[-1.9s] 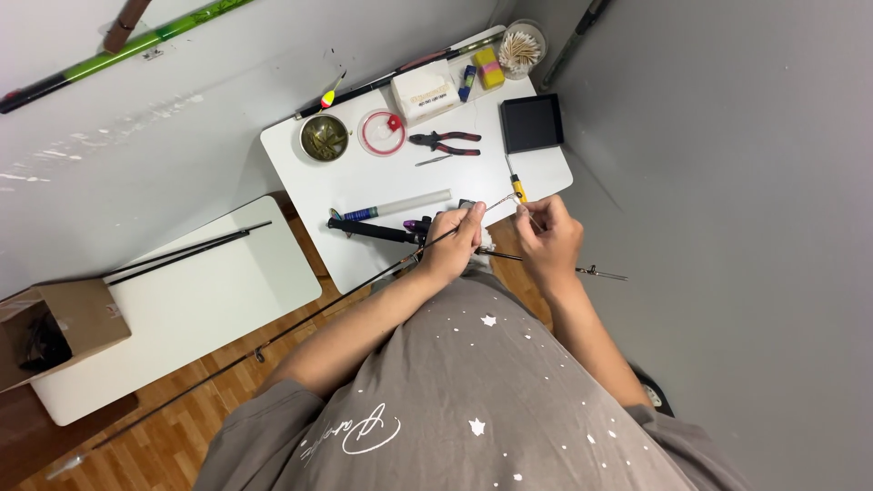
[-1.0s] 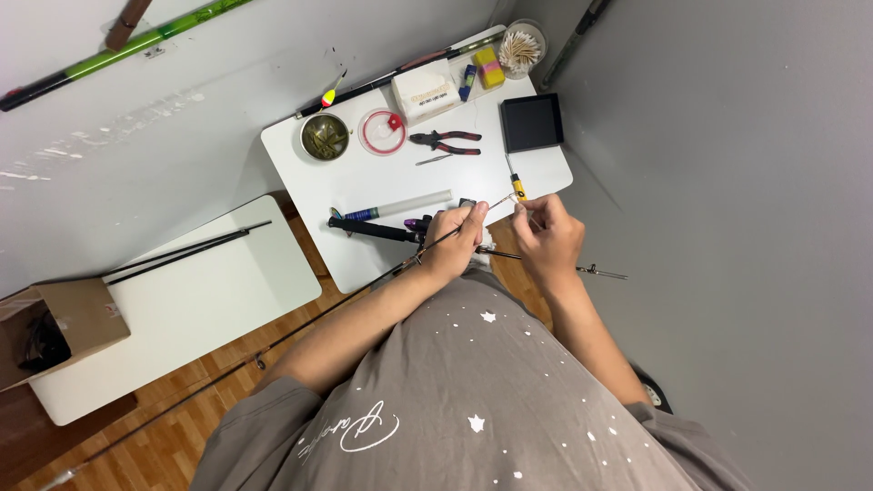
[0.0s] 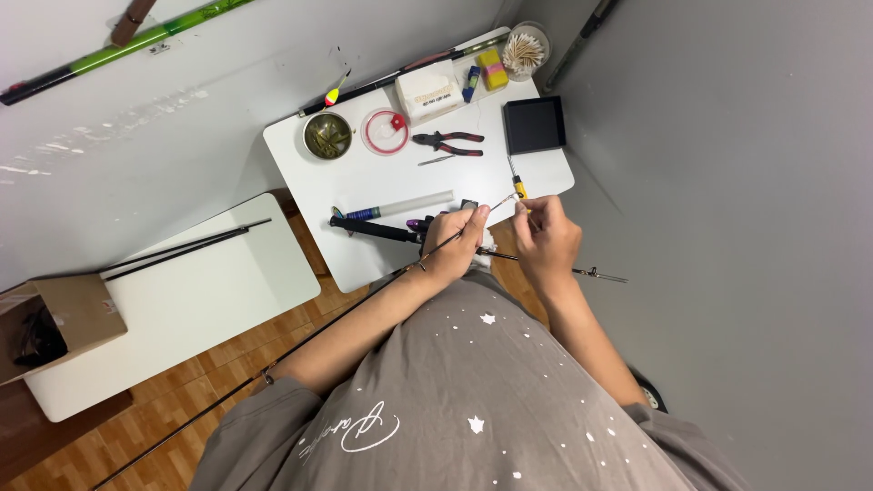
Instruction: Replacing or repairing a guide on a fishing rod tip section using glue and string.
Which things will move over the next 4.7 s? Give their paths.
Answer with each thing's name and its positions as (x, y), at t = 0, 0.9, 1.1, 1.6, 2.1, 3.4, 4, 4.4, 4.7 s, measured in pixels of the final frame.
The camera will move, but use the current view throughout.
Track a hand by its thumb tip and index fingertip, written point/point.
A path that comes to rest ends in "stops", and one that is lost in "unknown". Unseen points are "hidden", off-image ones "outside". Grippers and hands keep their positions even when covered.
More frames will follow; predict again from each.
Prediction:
black fishing rod tip section with guides: (306, 342) (305, 343) (304, 339) (296, 321) (295, 318) (289, 293) (287, 283) (288, 285) (289, 291)

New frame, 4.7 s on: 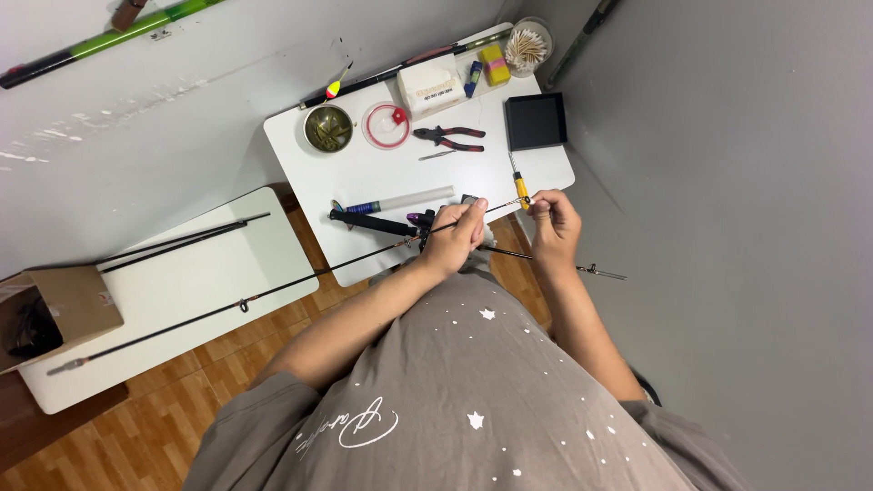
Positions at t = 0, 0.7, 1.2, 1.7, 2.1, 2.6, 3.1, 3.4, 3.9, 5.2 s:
black fishing rod tip section with guides: (289, 285) (286, 285) (285, 282) (288, 288) (285, 287) (284, 293) (285, 302) (287, 304) (288, 308) (284, 296)
cotton swab: (540, 203) (539, 202) (539, 204) (539, 201) (538, 204) (538, 201) (533, 211) (534, 211) (533, 211) (504, 211)
right hand: (538, 198)/(532, 202) (534, 196)/(537, 198) (538, 195)/(535, 200) (533, 200)/(534, 199) (532, 202)/(534, 202) (533, 202)/(534, 200) (525, 206)/(530, 206) (528, 206)/(533, 205) (527, 205)/(532, 204) (503, 212)/(501, 205)

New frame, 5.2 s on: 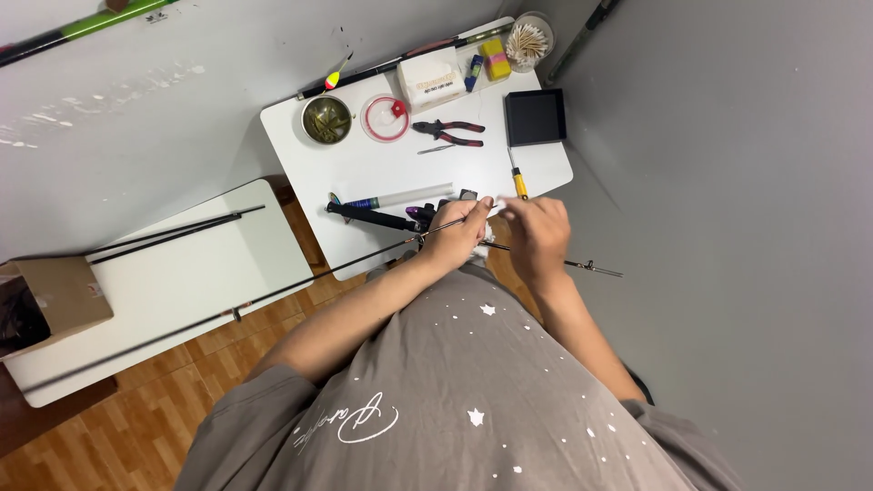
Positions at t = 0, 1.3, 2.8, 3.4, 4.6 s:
black fishing rod tip section with guides: (284, 291) (393, 237) (394, 253) (402, 255) (387, 248)
cotton swab: (507, 207) (596, 188) (517, 216) (519, 212) (524, 210)
left hand: (489, 201)/(479, 234) (488, 208)/(496, 227) (489, 201)/(483, 231) (493, 208)/(490, 231) (481, 196)/(479, 233)
right hand: (506, 208)/(505, 201) (592, 185)/(586, 187) (517, 210)/(513, 210) (518, 204)/(523, 206) (515, 206)/(519, 206)

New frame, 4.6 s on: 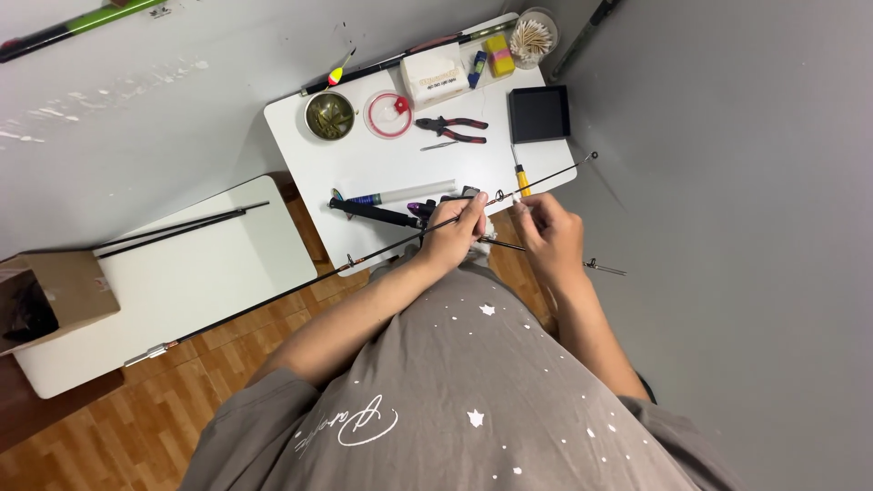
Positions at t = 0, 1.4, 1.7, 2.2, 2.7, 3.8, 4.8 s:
black fishing rod tip section with guides: (387, 248) (397, 262) (397, 262) (397, 260) (399, 257) (410, 268) (391, 249)

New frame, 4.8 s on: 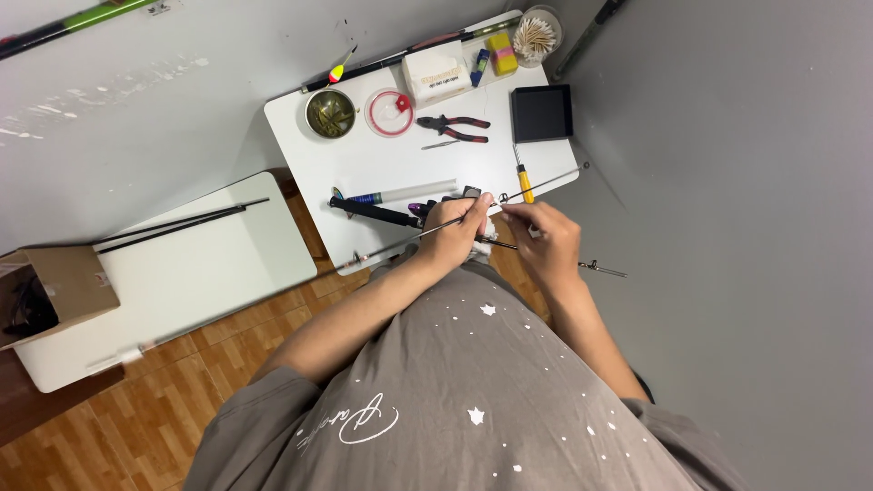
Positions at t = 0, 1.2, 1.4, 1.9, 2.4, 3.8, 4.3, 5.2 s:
black fishing rod tip section with guides: (391, 247) (422, 239) (456, 224) (511, 190) (500, 172) (508, 175) stops
cotton swab: (513, 214) (542, 192) (562, 169) (598, 127) (533, 165) (512, 194) stops
left hand: (490, 196)/(480, 232) (495, 205)/(488, 228) (494, 209)/(488, 220) (486, 208)/(491, 213) (474, 192)/(481, 205) stops
right hand: (504, 215)/(506, 207) (518, 193)/(523, 183) (543, 165)/(543, 160) (583, 124)/(585, 127) (538, 163)/(537, 162) (506, 193)/(514, 200) stops

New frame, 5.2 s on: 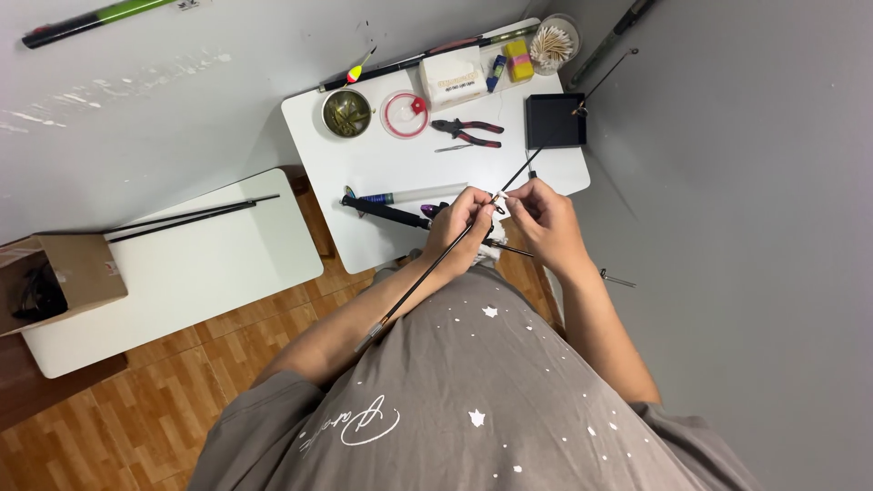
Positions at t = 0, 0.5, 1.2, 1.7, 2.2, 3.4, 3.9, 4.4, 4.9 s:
left hand: (491, 209)/(489, 208) (495, 211)/(490, 208) (483, 197)/(488, 212) (479, 193)/(485, 215) (474, 189)/(484, 213) (485, 195)/(487, 210) (487, 199)/(488, 210) stops

